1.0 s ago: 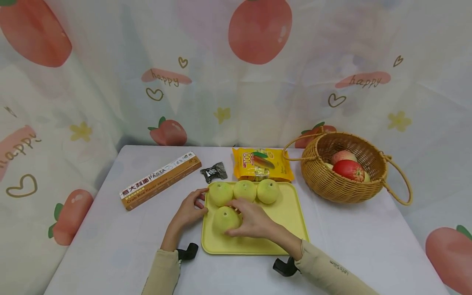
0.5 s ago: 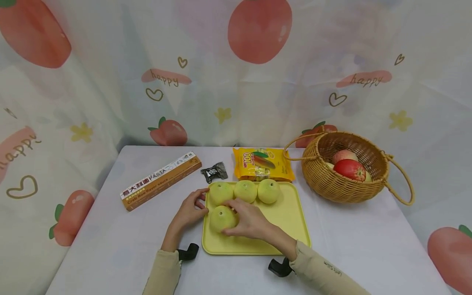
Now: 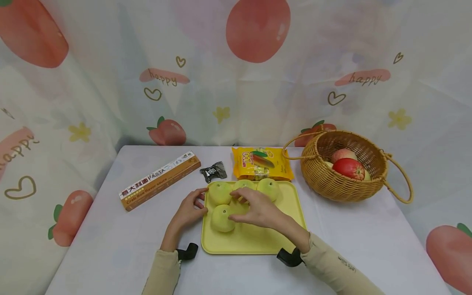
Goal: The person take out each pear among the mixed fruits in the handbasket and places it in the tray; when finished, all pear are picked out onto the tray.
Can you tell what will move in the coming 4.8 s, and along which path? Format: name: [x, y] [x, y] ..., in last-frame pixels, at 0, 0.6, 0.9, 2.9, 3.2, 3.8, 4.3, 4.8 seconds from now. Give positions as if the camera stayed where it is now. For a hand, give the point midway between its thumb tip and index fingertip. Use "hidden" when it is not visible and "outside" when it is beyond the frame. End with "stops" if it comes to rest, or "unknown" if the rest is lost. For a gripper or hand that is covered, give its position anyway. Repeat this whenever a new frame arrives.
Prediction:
yellow-green pear: hidden hidden hidden hidden hidden [334, 153] [344, 150] [334, 150]
right hand: [239, 206] [280, 166] [306, 153] unknown

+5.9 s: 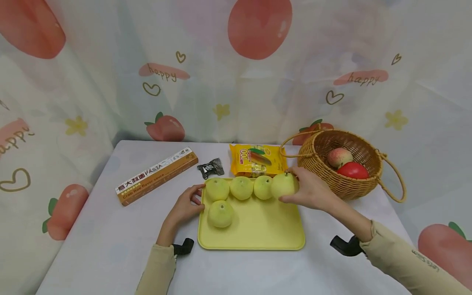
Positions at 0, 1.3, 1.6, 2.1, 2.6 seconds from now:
yellow-green pear: [283, 187] [248, 212] stops
right hand: [291, 185] [256, 211] [257, 209] [280, 176] [330, 142]

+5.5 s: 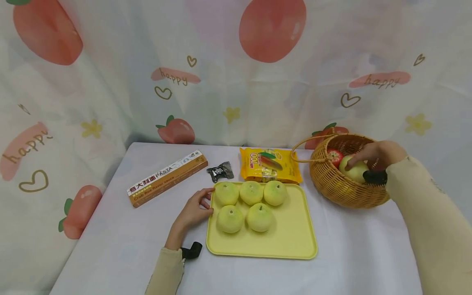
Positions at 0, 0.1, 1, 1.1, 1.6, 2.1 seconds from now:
yellow-green pear: hidden [353, 168] [345, 151] [345, 151] [332, 167] [309, 201]

